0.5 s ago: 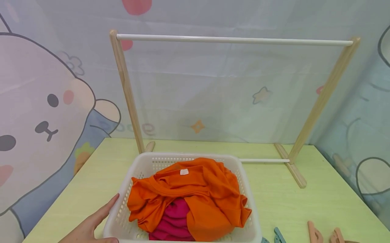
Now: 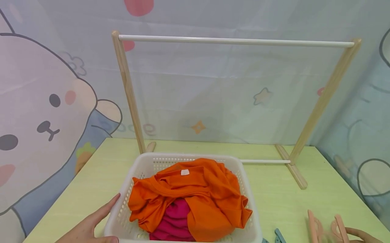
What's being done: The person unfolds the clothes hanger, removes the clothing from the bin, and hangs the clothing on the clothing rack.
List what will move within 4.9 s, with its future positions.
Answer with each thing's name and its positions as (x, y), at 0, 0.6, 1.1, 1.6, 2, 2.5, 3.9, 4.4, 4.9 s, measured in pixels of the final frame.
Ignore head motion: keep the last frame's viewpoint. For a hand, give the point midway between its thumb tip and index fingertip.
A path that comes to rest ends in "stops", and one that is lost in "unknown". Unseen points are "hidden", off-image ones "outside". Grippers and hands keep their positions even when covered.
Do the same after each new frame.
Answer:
pink folding clothes hanger: hidden (323, 232) (310, 209) (286, 196) (269, 190) (252, 189) (222, 199) (221, 204) (220, 208)
left hand: (122, 206) (121, 192) (130, 177) (146, 166) (165, 159) (190, 160) (208, 172) (207, 178) (208, 181)

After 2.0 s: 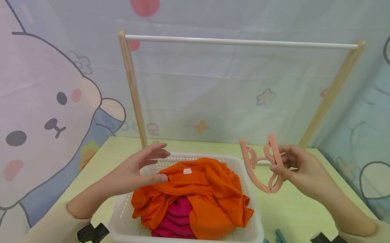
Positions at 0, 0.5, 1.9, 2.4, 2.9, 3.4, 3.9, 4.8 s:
pink folding clothes hanger: (271, 190) (254, 189) (224, 198) (223, 202) (222, 207) (220, 214) (218, 212) (209, 190)
left hand: (169, 157) (193, 159) (211, 171) (210, 176) (211, 180) (210, 185) (209, 185) (192, 167)
right hand: (266, 157) (250, 158) (223, 166) (221, 169) (222, 166) (224, 158) (223, 161) (238, 151)

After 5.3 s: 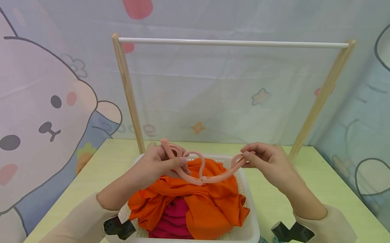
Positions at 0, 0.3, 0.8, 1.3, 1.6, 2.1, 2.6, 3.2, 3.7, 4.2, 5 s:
pink folding clothes hanger: (202, 182) (201, 178) (200, 172) (199, 175) (200, 180) (202, 185) (203, 185) (203, 184) (201, 182) (200, 180) (195, 175)
left hand: (185, 161) (180, 161) (179, 155) (180, 159) (178, 163) (186, 164) (187, 164) (187, 164) (182, 165) (178, 162) (177, 157)
right hand: (237, 152) (238, 153) (239, 156) (239, 159) (236, 161) (229, 172) (228, 180) (229, 179) (232, 166) (242, 156) (253, 149)

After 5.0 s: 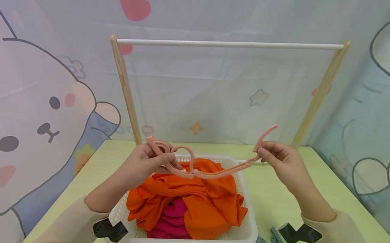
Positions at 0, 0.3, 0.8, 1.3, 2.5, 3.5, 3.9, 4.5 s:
pink folding clothes hanger: (193, 175) (192, 173) (191, 170) (191, 168) (202, 172) (210, 180) (210, 180) (212, 174)
left hand: (175, 158) (173, 157) (171, 153) (172, 151) (182, 158) (191, 162) (193, 162) (193, 156)
right hand: (251, 149) (252, 148) (253, 149) (253, 151) (242, 142) (208, 169) (207, 177) (209, 172)

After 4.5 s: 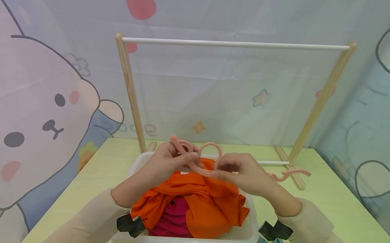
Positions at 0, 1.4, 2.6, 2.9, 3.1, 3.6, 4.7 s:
pink folding clothes hanger: (215, 173) (220, 156) (223, 154) (223, 155) (224, 156) (228, 158) (228, 170)
left hand: (196, 156) (190, 146) (194, 147) (195, 148) (196, 148) (193, 149) (200, 173)
right hand: (211, 171) (217, 153) (220, 149) (219, 151) (221, 152) (226, 153) (226, 166)

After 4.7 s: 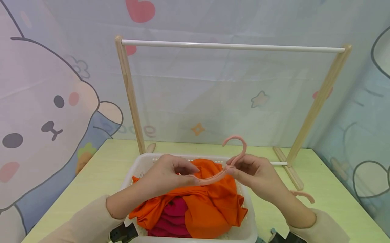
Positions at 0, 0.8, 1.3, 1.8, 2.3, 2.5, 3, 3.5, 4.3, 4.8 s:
pink folding clothes hanger: (227, 171) (224, 175) (225, 174) (228, 170) (230, 169) (232, 167) (236, 162) (239, 159) stops
left hand: (198, 174) (196, 185) (196, 179) (191, 169) (185, 161) (183, 158) (178, 151) (176, 147) (175, 145) (173, 142)
right hand: (224, 166) (220, 173) (221, 171) (223, 168) (226, 166) (228, 163) (231, 159) (234, 156) (236, 154) (236, 153)

